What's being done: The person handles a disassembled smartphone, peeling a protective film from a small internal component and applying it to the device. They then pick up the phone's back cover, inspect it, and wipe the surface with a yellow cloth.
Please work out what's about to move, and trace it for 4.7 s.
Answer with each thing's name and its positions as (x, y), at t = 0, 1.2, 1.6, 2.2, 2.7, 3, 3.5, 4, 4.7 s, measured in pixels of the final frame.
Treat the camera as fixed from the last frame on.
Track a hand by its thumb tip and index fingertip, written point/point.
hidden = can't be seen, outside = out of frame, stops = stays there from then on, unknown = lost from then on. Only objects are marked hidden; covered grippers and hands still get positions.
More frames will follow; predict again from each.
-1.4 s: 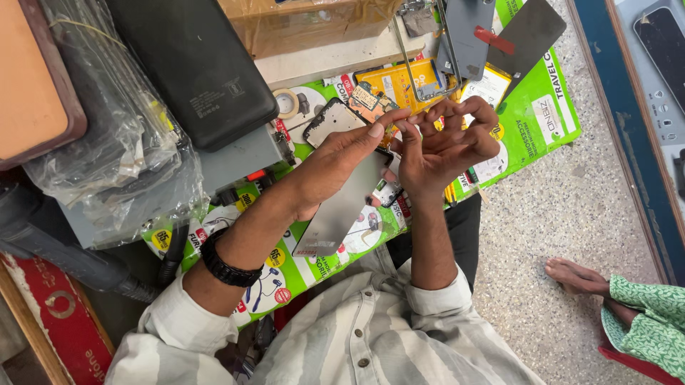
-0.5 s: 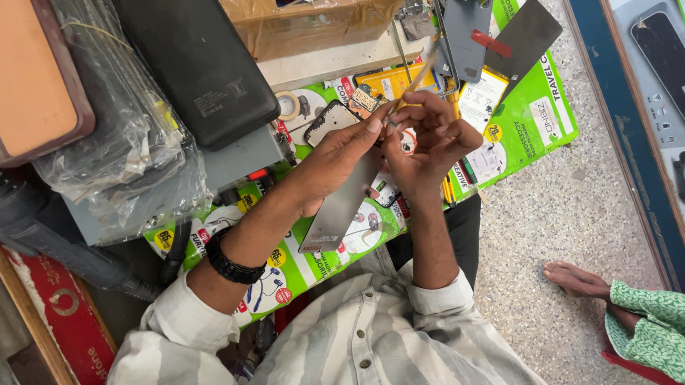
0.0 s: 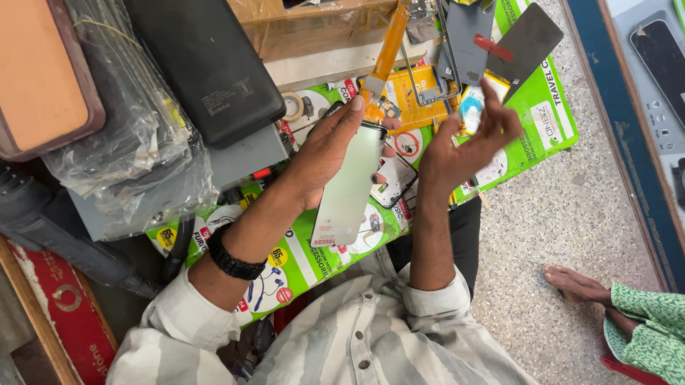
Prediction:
phone display panel with orange flex cable: (349, 184) (359, 197) (356, 197) (358, 197) (359, 196) (357, 199) (397, 190) (390, 194) (359, 212)
small blue protective film: (470, 109) (475, 92) stops
left hand: (356, 100)/(389, 114) (369, 107)/(412, 143) (345, 104)/(398, 132) (361, 105)/(398, 138) (392, 157)/(407, 135) (386, 166)/(410, 120) (399, 202)/(428, 119) (392, 210)/(423, 117) (381, 199)/(411, 101)
right hand: (455, 119)/(491, 107) (429, 112)/(491, 63) (388, 197)/(406, 196) (377, 199)/(386, 202) (377, 202)/(389, 211) (382, 209)/(395, 217) (441, 179)/(457, 132) (419, 196)/(427, 147) (387, 194)/(426, 110)

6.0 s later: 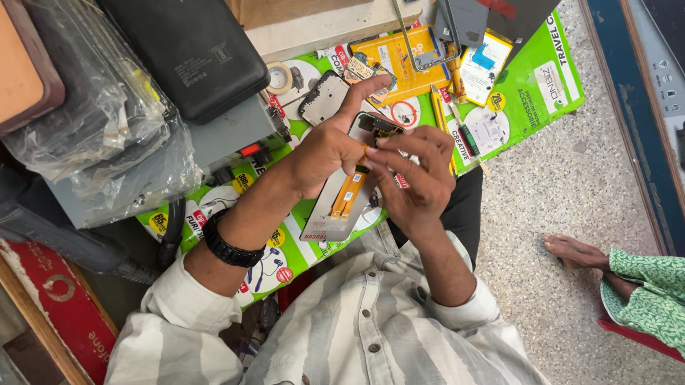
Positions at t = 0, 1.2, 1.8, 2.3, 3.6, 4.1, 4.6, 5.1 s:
phone display panel with orange flex cable: (349, 184) (333, 211) (330, 173) (332, 224) (328, 232) (339, 171) (330, 176) (340, 180)
silver phone chassis with black rim: (332, 104) (377, 119) (452, 23) (448, 31) stops
flat yellow packet: (401, 62) (401, 62) (401, 62) (401, 62) (403, 29) (389, 131) (350, 171) (350, 171)
yellow utility knife: (440, 115) (440, 115) (440, 115) (440, 115) (440, 115) (430, 133) (424, 141) (427, 136)
left hand: (349, 167)/(387, 83) (359, 191)/(381, 175) (351, 138)/(357, 122) (365, 212)/(391, 194) (365, 223)/(387, 204) (366, 139)/(359, 100) (360, 149)/(360, 94) (350, 168)/(366, 112)
right hand: (366, 164)/(373, 151) (388, 176)/(449, 112) (442, 64)/(516, 11) (376, 127)/(367, 104) (481, 11)/(478, 3) (427, 136)/(423, 136) (424, 151)/(439, 139) (430, 145)/(442, 135)

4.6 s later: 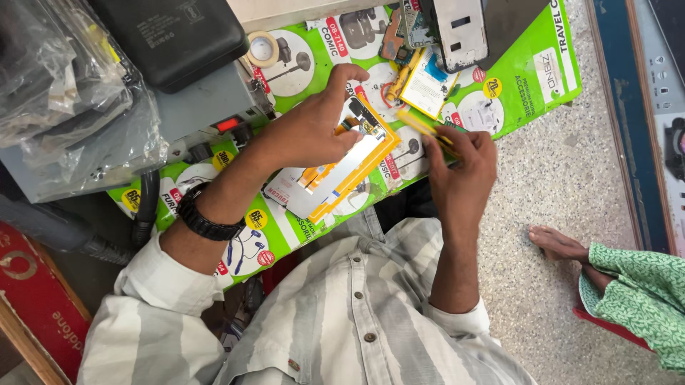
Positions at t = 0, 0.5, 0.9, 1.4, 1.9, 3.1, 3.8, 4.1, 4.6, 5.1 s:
roll of white tape: (261, 49) (261, 49) (261, 49) (337, 18) (359, 52) (343, 45) (347, 51) (359, 68) (332, 80) hidden
small strip of translucent tape: hidden hidden hidden hidden hidden hidden hidden (382, 56) (380, 69) (381, 70)
yellow utility knife: (428, 130) (432, 125) (396, 78) hidden hidden (431, 123) stops
left hand: (359, 135)/(363, 74) (348, 154)/(368, 95) (409, 188)/(404, 178) (354, 87)/(347, 60) (361, 63)/(349, 36) (353, 66)/(347, 40) (354, 75)/(349, 51) (369, 76)/(352, 76) (366, 73)/(345, 70) (357, 73)/(354, 75)
right hand: (426, 140)/(442, 128) (433, 134)/(446, 125) (375, 74)/(375, 55) (349, 53)/(343, 24) (359, 58)/(373, 42) (357, 68)/(367, 36) (369, 60)/(382, 53) (385, 62)/(397, 62) (394, 63)/(399, 60) (403, 63)/(400, 62)

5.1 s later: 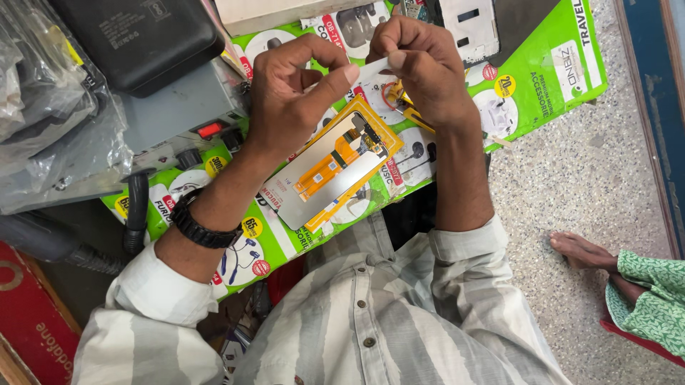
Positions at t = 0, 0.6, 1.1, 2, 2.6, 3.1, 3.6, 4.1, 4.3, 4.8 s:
small strip of translucent tape: (372, 68) (364, 72) (360, 63) (338, 45) (322, 32) (356, 45) (356, 57) (358, 63) (353, 63) (351, 62)
left hand: (347, 73)/(345, 74) (338, 76)/(338, 76) (335, 65)/(341, 64) (336, 77)/(328, 23) (328, 35)/(325, 31) (343, 59)/(342, 47) (350, 68)/(348, 63) (354, 54)/(355, 46) (345, 46)/(349, 46) (340, 46)/(345, 46)
right hand: (395, 60)/(393, 60) (391, 66)/(391, 64) (381, 61)/(389, 54) (392, 34)/(411, 38) (339, 80)/(339, 68) (360, 58)/(362, 30) (362, 58)/(369, 52) (401, 11)/(393, 7) (409, 10)/outside (391, 28)/(398, 16)

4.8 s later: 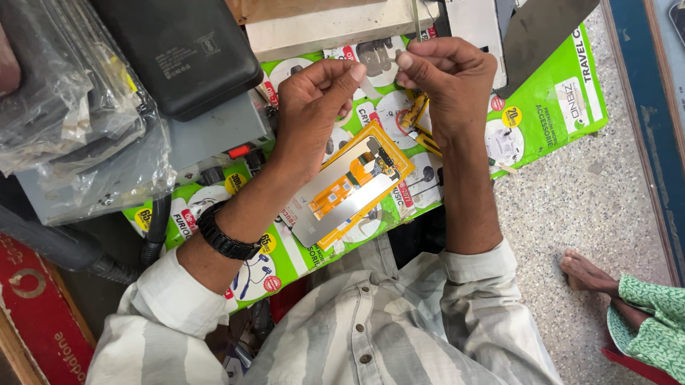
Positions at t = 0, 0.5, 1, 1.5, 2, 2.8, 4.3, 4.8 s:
small strip of translucent tape: (368, 88) (371, 90) (356, 79) (355, 79) (362, 83) stops
left hand: (359, 73)/(362, 73) (364, 77)/(366, 76) (346, 66)/(354, 77) (350, 71)/(354, 77) (355, 73)/(355, 79) (356, 74)/(356, 81) (350, 71)/(352, 76) (355, 75)/(353, 80)
right hand: (406, 58)/(413, 48) (411, 54)/(440, 40) (403, 72)/(396, 67) (408, 73)/(456, 42) (408, 66)/(455, 45) (434, 76)/(465, 17) (377, 74)/(417, 28) (385, 79)/(387, 56)

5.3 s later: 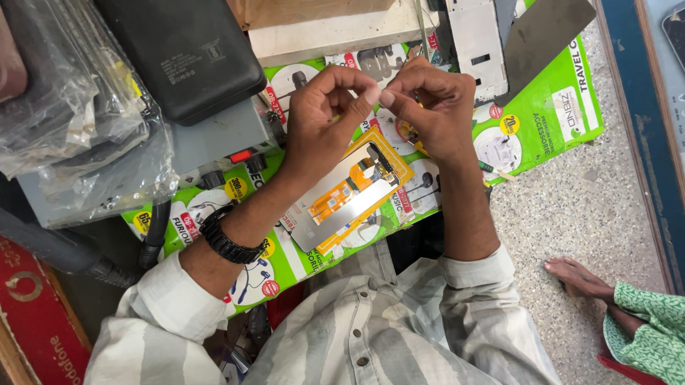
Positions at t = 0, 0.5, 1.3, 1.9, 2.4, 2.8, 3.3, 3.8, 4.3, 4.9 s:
phone display panel with orange flex cable: (340, 197) (340, 197) (358, 154) (353, 144) stops
small strip of translucent tape: (379, 98) (441, 113) (430, 147) (418, 136) (410, 137) stops
left hand: (374, 96)/(371, 89) (389, 157)/(368, 114) (387, 177)/(380, 111) (377, 166)/(392, 104) (379, 169)/(389, 107) (381, 168)/(388, 107) (384, 170)/(390, 107) stops
right hand: (383, 100)/(387, 96) (446, 110)/(448, 110) (440, 146)/(438, 148) (424, 138)/(427, 136) (416, 142)/(420, 138) stops

